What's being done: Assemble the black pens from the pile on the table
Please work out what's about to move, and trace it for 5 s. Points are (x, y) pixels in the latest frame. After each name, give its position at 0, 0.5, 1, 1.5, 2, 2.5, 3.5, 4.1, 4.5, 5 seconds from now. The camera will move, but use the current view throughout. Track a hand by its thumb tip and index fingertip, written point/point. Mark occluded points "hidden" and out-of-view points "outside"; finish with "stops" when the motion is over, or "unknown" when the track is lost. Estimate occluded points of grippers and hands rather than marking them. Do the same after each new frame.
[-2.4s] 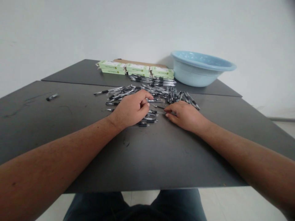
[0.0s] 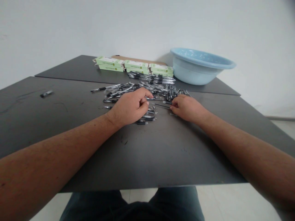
clear pen barrel with black grip: hidden (177, 97) (180, 96) (184, 96) (182, 98) (181, 99) (181, 99) (181, 100) (180, 100) (173, 105)
thin black ink refill: (163, 106) (157, 98) (149, 88) (152, 94) (156, 98) (157, 98) (156, 99) (156, 99) (158, 99) (157, 104)
left hand: (146, 104)/(150, 99) (153, 103)/(155, 100) (157, 107)/(159, 106) (142, 95)/(145, 92) (141, 97)/(143, 96) (141, 98)/(143, 97) (141, 99)/(143, 97) (142, 99)/(143, 98) (142, 100)/(144, 97) (149, 105)/(150, 101)

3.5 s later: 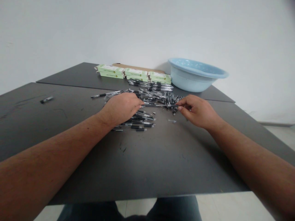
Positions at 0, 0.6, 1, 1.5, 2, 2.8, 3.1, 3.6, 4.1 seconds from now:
clear pen barrel with black grip: (179, 106) (179, 106) (178, 107) (171, 111) (167, 117) (167, 116) stops
left hand: (141, 105)/(142, 104) (141, 106)/(142, 105) (142, 106)/(143, 104) (148, 111)/(149, 108) (153, 120)/(158, 110) (151, 117)/(151, 117) stops
right hand: (180, 108)/(177, 106) (180, 108)/(177, 107) (180, 108)/(176, 107) (174, 113)/(169, 111) (169, 119)/(164, 117) (170, 118)/(165, 116) (170, 118)/(164, 117) (173, 117)/(170, 115) (172, 117)/(170, 114)

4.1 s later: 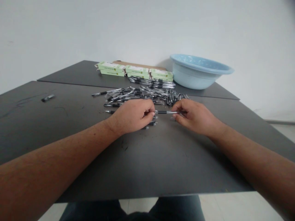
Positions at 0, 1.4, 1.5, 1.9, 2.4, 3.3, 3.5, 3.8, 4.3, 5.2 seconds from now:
right hand: (174, 115)/(172, 112) (173, 116)/(171, 115) (172, 115)/(170, 116) (172, 116)/(169, 114) (171, 116)/(170, 117) (172, 117)/(170, 115) (173, 114)/(168, 112) (173, 115)/(169, 114) stops

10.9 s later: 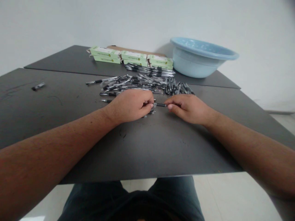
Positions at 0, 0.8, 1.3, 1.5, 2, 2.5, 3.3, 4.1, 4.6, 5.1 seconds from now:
clear pen barrel with black grip: (167, 106) (167, 105) (177, 95) (183, 96) (179, 101) (178, 96) (177, 97) (177, 97) (175, 99) (173, 101)
left hand: (151, 105)/(150, 106) (150, 105)/(150, 106) (150, 103)/(154, 95) (150, 103)/(153, 97) (148, 101)/(151, 97) (150, 104)/(152, 100) (155, 109)/(156, 106) (154, 109)/(159, 102) (155, 109)/(161, 102) (156, 113)/(162, 106)
right hand: (169, 108)/(165, 108) (168, 108)/(166, 108) (176, 99)/(173, 100) (179, 103)/(178, 102) (175, 107)/(174, 105) (175, 102)/(172, 100) (174, 103)/(171, 101) (173, 102)/(172, 99) (174, 101)/(170, 101) (172, 103)/(167, 103)

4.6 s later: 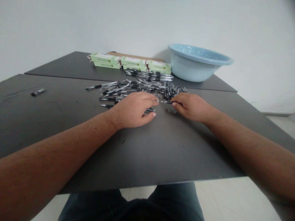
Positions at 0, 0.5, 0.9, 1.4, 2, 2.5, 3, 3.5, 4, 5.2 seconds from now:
clear pen barrel with black grip: (174, 103) (172, 105) (173, 103) (174, 100) (174, 100) (173, 101) (172, 101) (172, 101) (168, 106) (166, 108)
small silver pen tip: (158, 102) (160, 105) (163, 111) hidden hidden hidden hidden hidden (155, 105) (157, 108)
left hand: (154, 113)/(160, 106) (155, 117)/(161, 109) (154, 117)/(160, 111) (158, 125)/(165, 116) (156, 120)/(164, 118) (160, 122)/(159, 123) unknown
right hand: (173, 104)/(169, 104) (170, 107)/(166, 106) (172, 105)/(169, 104) (173, 101)/(170, 101) (173, 101)/(170, 102) (172, 102)/(169, 103) (172, 103)/(169, 104) (172, 104)/(168, 104) (170, 108)/(165, 107) (168, 111)/(167, 109)

